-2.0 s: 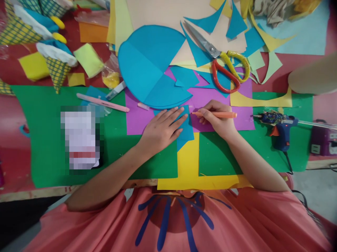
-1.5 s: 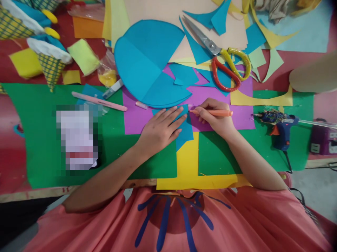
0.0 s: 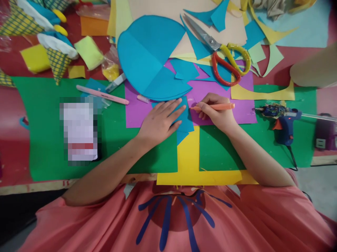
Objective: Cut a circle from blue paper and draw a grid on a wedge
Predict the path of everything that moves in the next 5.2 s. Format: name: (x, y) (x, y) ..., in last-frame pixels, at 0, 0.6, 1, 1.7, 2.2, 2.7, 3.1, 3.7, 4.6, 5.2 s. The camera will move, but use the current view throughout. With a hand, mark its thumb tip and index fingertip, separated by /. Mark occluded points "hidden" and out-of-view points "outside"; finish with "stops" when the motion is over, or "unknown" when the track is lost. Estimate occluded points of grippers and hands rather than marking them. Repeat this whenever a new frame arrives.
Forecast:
orange marker pen: (213, 107) (213, 111) (213, 113) (212, 119) (215, 114) (212, 118) (218, 105) (213, 107) (212, 108) (212, 110)
blue paper wedge: (179, 117) (178, 117) (178, 118) (178, 118) (178, 117) (178, 117) (181, 124) (182, 127) (180, 124) (180, 124)
left hand: (181, 121)/(185, 107) (181, 121)/(185, 107) (181, 121)/(185, 107) (182, 121)/(185, 107) (181, 122)/(185, 107) (182, 122)/(185, 107) (182, 131)/(189, 118) (185, 132)/(189, 119) (182, 128)/(187, 115) (182, 127)/(187, 114)
right hand: (195, 103)/(201, 110) (195, 109)/(203, 116) (197, 113)/(205, 119) (197, 122)/(205, 126) (201, 116)/(201, 120) (198, 122)/(203, 128) (203, 100)/(199, 104) (194, 104)/(198, 111) (193, 104)/(198, 111) (194, 108)/(199, 115)

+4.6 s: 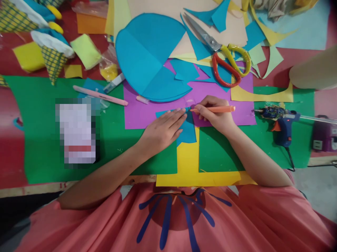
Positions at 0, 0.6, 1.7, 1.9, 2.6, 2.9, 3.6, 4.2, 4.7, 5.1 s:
orange marker pen: (213, 109) (212, 112) (210, 113) (211, 113) (211, 117) (210, 120) (210, 124) (218, 109) (213, 111) (219, 108)
left hand: (181, 128)/(187, 116) (182, 128)/(187, 115) (179, 125)/(184, 109) stops
right hand: (193, 106)/(198, 112) (194, 109)/(199, 116) (193, 110)/(198, 118) (193, 112)/(199, 119) (194, 119)/(205, 124) (193, 122)/(205, 127) (195, 129)/(205, 134) (196, 103)/(201, 107) (193, 107)/(203, 114) (197, 101)/(204, 110)

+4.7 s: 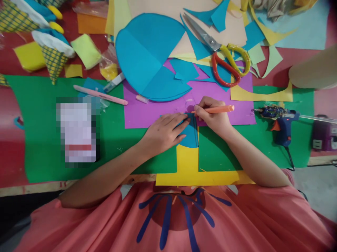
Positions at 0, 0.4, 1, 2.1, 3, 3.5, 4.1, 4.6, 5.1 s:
orange marker pen: (213, 111) (218, 107) (211, 107) (213, 108) (212, 111) (210, 112) (211, 113) (211, 115) (210, 117)
blue paper wedge: (183, 129) (183, 127) (182, 123) (181, 120) stops
left hand: (185, 133)/(190, 120) (184, 132)/(189, 119) (183, 129)/(187, 115) (179, 124)/(186, 110) (179, 124)/(186, 110) (178, 123)/(184, 110) stops
right hand: (193, 106)/(203, 114) (196, 100)/(204, 110) (193, 102)/(199, 110) (195, 103)/(200, 112) (193, 108)/(204, 116) (192, 108)/(199, 116) (193, 112)/(202, 118) (194, 117)/(204, 121) (195, 120)/(206, 124)

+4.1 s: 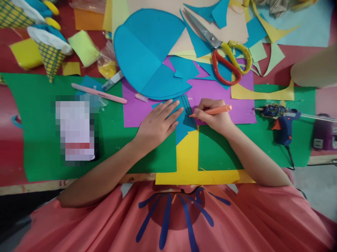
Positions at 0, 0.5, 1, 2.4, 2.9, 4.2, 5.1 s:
blue paper wedge: (180, 117) (179, 117) (179, 117) (184, 124) (184, 124) (182, 121) (181, 118)
left hand: (178, 122)/(183, 110) (178, 123)/(183, 109) (178, 123)/(183, 109) (182, 132)/(190, 122) (182, 132)/(190, 122) (181, 128)/(186, 114) (179, 124)/(184, 110)
right hand: (193, 111)/(202, 117) (194, 116)/(204, 120) (195, 119)/(206, 123) (195, 103)/(200, 110) (195, 103)/(200, 110) (192, 107)/(197, 114) (192, 109)/(199, 116)

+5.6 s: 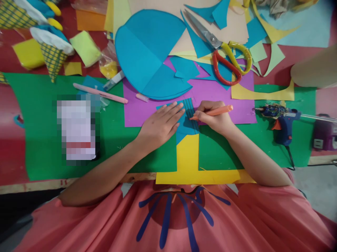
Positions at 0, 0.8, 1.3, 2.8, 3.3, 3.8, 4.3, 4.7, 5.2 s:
orange marker pen: (212, 113) (209, 114) (210, 115) (210, 119) (226, 101) (228, 97) (215, 105) (218, 104) (210, 108)
blue paper wedge: (182, 118) (181, 116) (181, 116) (181, 116) (181, 116) (182, 122) (189, 120) (191, 123) (194, 127)
left hand: (179, 123)/(186, 110) (178, 122)/(183, 106) (178, 122)/(184, 107) (178, 122)/(183, 106) (179, 123)/(182, 107) (183, 131)/(189, 114) (180, 127)/(181, 115) (180, 126)/(183, 115) (183, 132)/(186, 119)
right hand: (193, 113)/(200, 119) (191, 111)/(197, 118) (192, 115)/(200, 122) (194, 121)/(207, 125) (211, 93)/(216, 104) (218, 84)/(219, 96) (202, 97)/(194, 95) (215, 91)/(200, 97) (194, 103)/(199, 109)

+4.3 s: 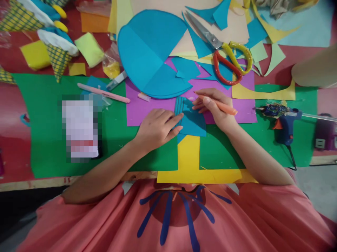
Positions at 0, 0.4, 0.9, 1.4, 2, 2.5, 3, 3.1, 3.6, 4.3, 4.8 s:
orange marker pen: (216, 104) (219, 103) (211, 107) (210, 107) (212, 109) (209, 109) (209, 110) (209, 111) (216, 106) (208, 113) (209, 116)
blue paper wedge: (190, 119) (192, 122) (195, 126) (195, 125) (195, 126) (193, 122) (193, 122) (193, 122) (192, 122) (190, 118) (190, 118)
left hand: (181, 126)/(182, 115) (181, 126)/(184, 114) (184, 132)/(187, 118) (183, 131)/(187, 118) (183, 131)/(186, 115) (181, 125)/(183, 110) (181, 125)/(183, 110) (180, 125)/(183, 110) (180, 125)/(184, 110) (179, 122)/(181, 106) (179, 122)/(180, 106)
right hand: (203, 96)/(195, 94) (216, 90)/(201, 96) (195, 102)/(199, 109) (193, 103)/(199, 109) (196, 105)/(201, 113) (193, 105)/(197, 111) (194, 108)/(198, 115) (193, 108)/(199, 115) (202, 98)/(204, 108) (192, 110)/(196, 116) (193, 114)/(202, 122)

